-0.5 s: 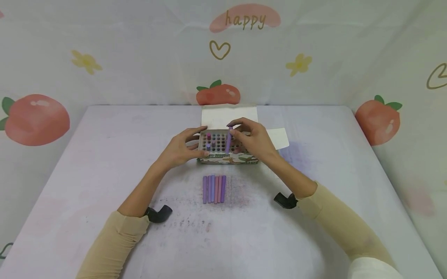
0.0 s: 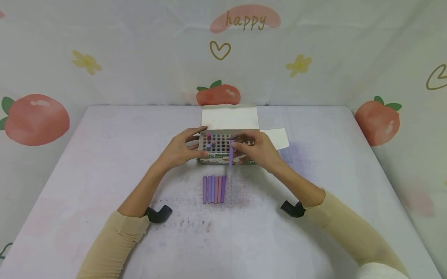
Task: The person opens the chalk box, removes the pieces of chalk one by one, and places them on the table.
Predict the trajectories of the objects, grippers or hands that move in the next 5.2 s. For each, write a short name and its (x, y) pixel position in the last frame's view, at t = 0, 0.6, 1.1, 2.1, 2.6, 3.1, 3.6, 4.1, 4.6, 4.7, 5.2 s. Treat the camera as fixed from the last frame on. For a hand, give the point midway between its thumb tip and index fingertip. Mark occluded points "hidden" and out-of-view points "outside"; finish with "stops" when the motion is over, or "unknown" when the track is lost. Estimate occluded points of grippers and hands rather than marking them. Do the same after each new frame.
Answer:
purple chalk stick: (231, 153) (233, 167) (232, 180) (229, 190) stops
right hand: (229, 143) (231, 155) (230, 167) (229, 178) (227, 174) (224, 166) (219, 151) (216, 143) (213, 142) (211, 143) (211, 146)

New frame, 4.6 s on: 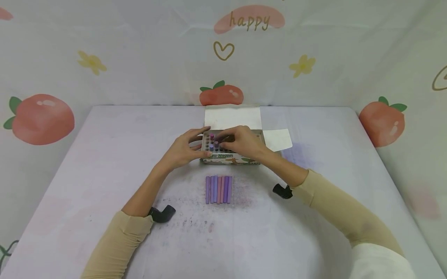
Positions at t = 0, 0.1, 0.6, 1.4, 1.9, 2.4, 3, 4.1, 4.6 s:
grayish mauve chalk stick: (217, 143) (217, 143) (217, 143) (217, 139) (220, 136) (225, 136) (232, 144) (238, 177) (237, 187)
right hand: (216, 142) (214, 143) (214, 146) (214, 140) (219, 130) (223, 127) (231, 134) (236, 166) (236, 175)

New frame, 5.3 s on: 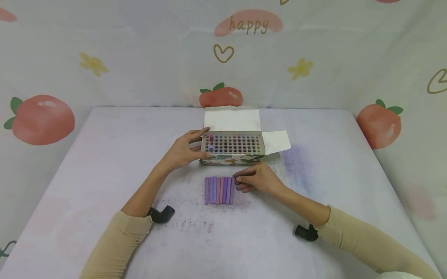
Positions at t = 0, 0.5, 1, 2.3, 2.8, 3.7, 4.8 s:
periwinkle blue chalk stick: (211, 148) (211, 148) (211, 148) (211, 148) (211, 147) (212, 141) (228, 143)
right hand: (234, 180) (232, 175) (233, 154) (209, 148) (208, 149) (208, 139) (227, 133)

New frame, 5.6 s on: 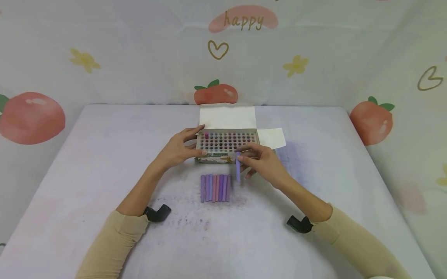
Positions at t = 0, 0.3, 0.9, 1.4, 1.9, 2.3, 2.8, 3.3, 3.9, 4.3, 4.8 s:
periwinkle blue chalk stick: (238, 167) (237, 177) (236, 185) (233, 188) stops
right hand: (235, 156) (235, 166) (234, 175) (233, 177) (232, 172) (228, 165) (221, 147) (213, 133) (207, 133) (203, 136) (203, 135)

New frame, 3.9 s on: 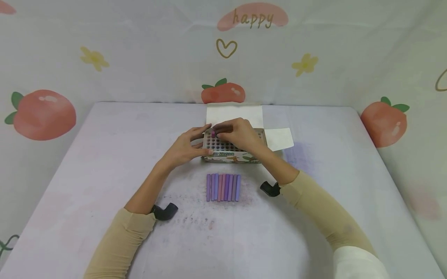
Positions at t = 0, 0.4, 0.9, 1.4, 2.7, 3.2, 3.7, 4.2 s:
magenta chalk stick: (213, 135) (213, 135) (213, 134) (215, 130) (236, 147) (243, 163) (246, 183) (243, 190)
right hand: (213, 132) (210, 135) (210, 134) (211, 125) (235, 136) (240, 151) (243, 171) (242, 180)

